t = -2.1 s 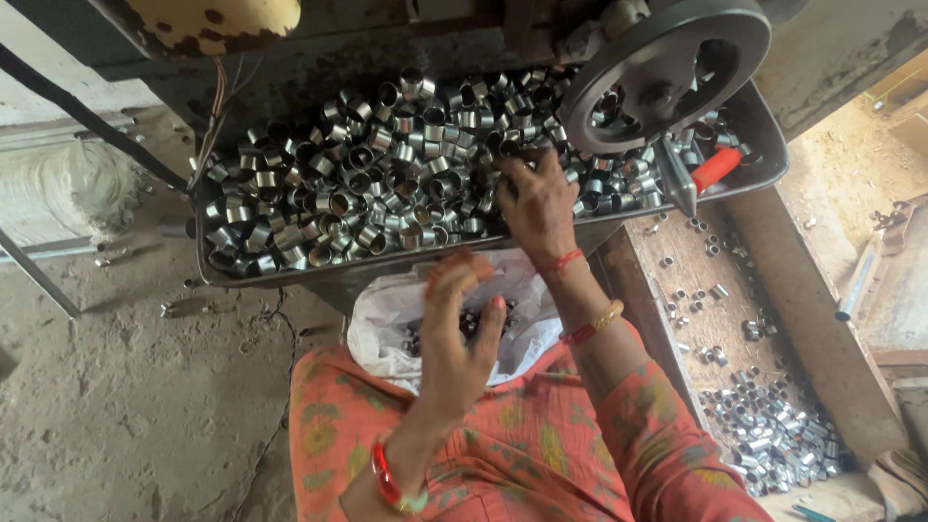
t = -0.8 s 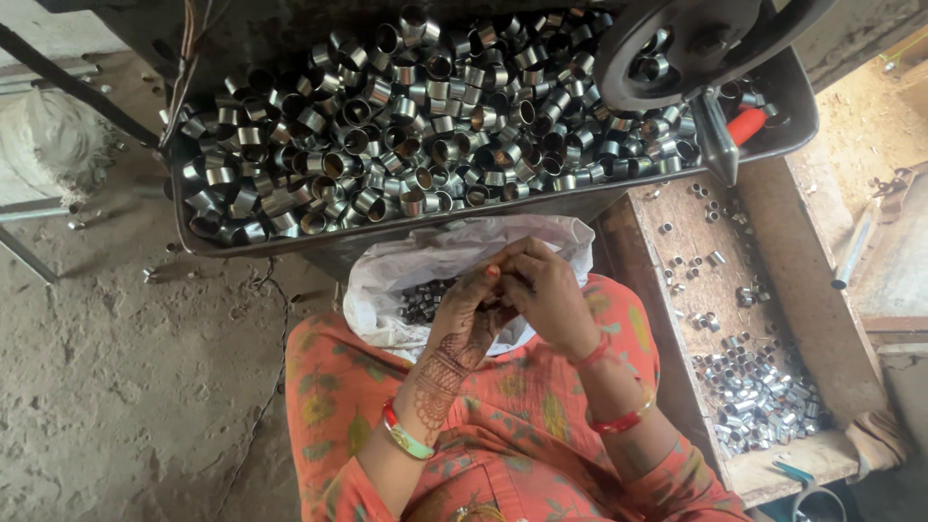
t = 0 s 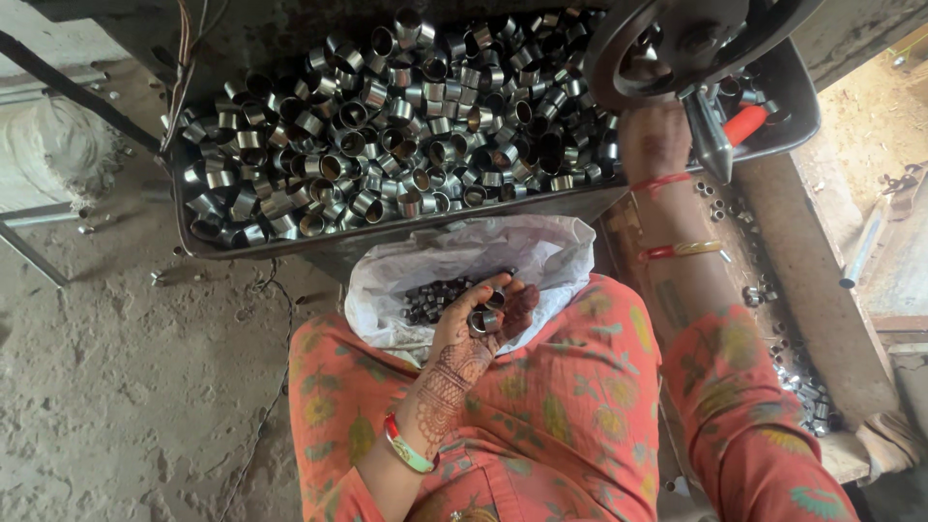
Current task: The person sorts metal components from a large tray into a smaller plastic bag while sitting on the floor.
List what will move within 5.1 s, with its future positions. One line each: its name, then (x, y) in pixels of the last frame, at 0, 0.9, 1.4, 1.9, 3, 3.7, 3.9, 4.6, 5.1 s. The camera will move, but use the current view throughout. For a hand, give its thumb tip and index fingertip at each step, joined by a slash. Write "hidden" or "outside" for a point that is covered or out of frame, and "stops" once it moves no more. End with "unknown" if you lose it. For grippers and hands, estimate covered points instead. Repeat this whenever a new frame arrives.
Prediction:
handful of small steel rings: hidden hidden hidden hidden hidden (488, 304) (517, 304) (481, 341) (508, 339)
left hand: (485, 290)/(504, 278) (492, 304)/(502, 288) (483, 299)/(482, 292) (484, 295)/(474, 296) (474, 281)/(492, 281) (468, 287)/(490, 284) (491, 304)/(510, 294) (476, 309)/(489, 297) (483, 315)/(498, 297)
right hand: (633, 100)/(636, 84) (523, 312)/(505, 294) (545, 284)/(540, 279) (596, 126)/(635, 79) (690, 68)/(696, 56) (501, 311)/(493, 266) (531, 283)/(523, 258) (567, 317)/(545, 277) (538, 339)/(522, 301)

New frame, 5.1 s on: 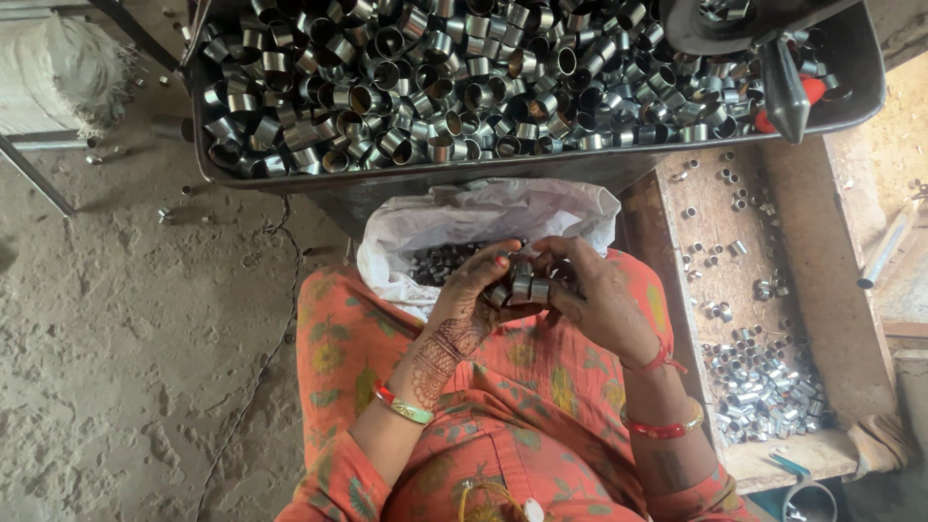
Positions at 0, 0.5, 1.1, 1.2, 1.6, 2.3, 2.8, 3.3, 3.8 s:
handful of small steel rings: (522, 287) (507, 265) hidden hidden hidden hidden hidden hidden hidden
handful of small steel rings: (568, 258) (569, 268) (570, 271) (567, 269) (505, 282) (478, 279) (484, 276) (481, 275) (500, 277)
left hand: (499, 261)/(514, 246) (498, 270)/(507, 233) (483, 269)/(486, 222) (487, 266)/(487, 226) (490, 258)/(515, 257) (463, 261)/(486, 243) (471, 250)/(497, 247) (457, 247)/(490, 245) (492, 248)/(515, 240)
right hand: (553, 289)/(541, 249) (566, 262)/(565, 255) (570, 265)/(567, 259) (569, 265)/(569, 257) (518, 285)/(515, 242) (656, 128)/(694, 90) (653, 91)/(675, 51) (831, 7)/outside (613, 197)/(586, 193)

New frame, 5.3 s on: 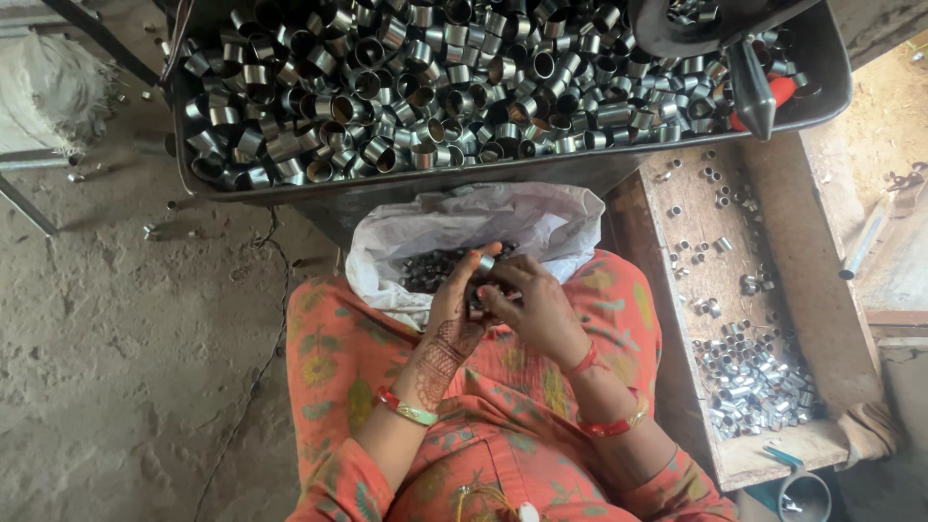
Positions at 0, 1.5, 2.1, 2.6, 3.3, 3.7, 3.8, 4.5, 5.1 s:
left hand: (471, 256)/(495, 250) (458, 253)/(495, 242) (463, 258)/(491, 240) (483, 292)/(492, 235) (485, 294)/(500, 258) (481, 294)/(499, 264) stops
right hand: (489, 292)/(492, 274) (586, 210)/(574, 192) (579, 233)/(560, 224) (599, 243)/(579, 238) (593, 173)/(588, 170) (624, 103)/(624, 95) (614, 115)/(623, 95) outside/(889, 98) (614, 39)/outside

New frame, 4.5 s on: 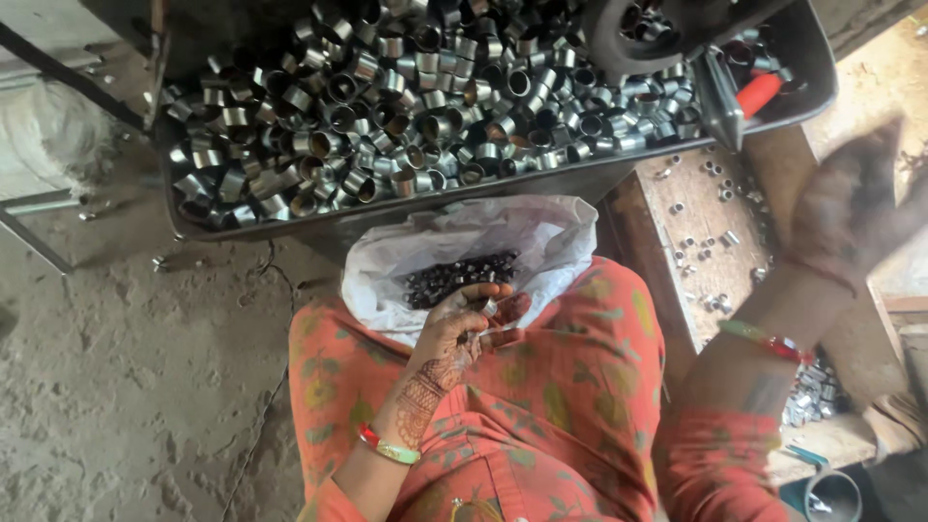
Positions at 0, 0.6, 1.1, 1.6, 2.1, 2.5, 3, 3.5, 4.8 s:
handful of small steel rings: (483, 312) (482, 314) (471, 315) (474, 311) (480, 320) (481, 320) (487, 314) (479, 282) (454, 291)
handful of shiny steel sleeves: hidden hidden hidden (611, 225) (515, 289) (555, 281) (539, 301) (553, 289) (537, 282)
left hand: (482, 320)/(498, 289) (480, 319)/(496, 294) (471, 318)/(487, 292) (461, 287)/(489, 273) (465, 291)/(489, 287) (463, 293)/(493, 285) (516, 323)/(508, 299) (506, 294)/(475, 264) (459, 286)/(460, 279)
right hand: outside/(891, 105) (603, 58)/(642, 9) (679, 14)/(697, 5) (628, 196)/(619, 193) (510, 284)/(501, 265) (576, 243)/(536, 240) (555, 268)/(517, 269) (569, 257)/(538, 263) (548, 256)/(512, 251)

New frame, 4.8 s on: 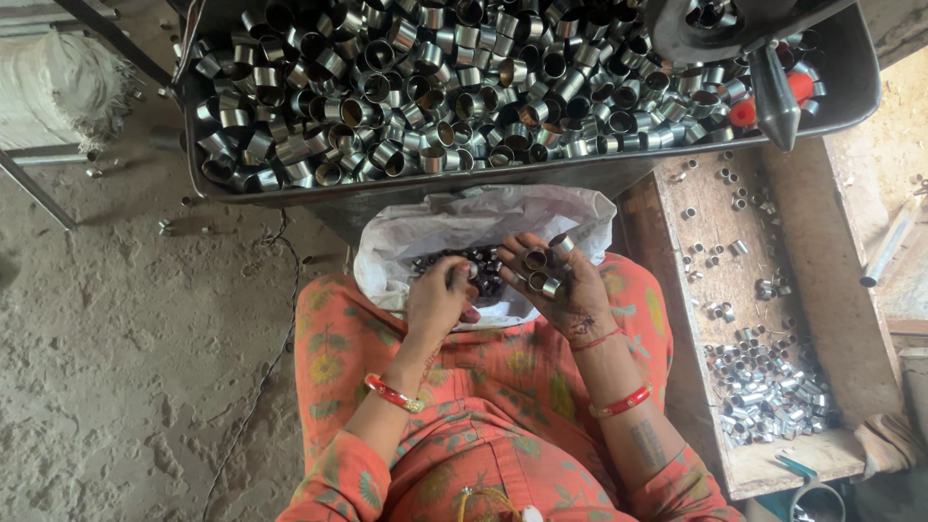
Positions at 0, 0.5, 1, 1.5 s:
handful of shiny steel sleeves: (547, 267) (526, 260) (519, 271) (510, 276)
right hand: (559, 242)/(523, 235) (528, 257)/(520, 247) (509, 268)/(493, 257) (500, 275)/(496, 268)

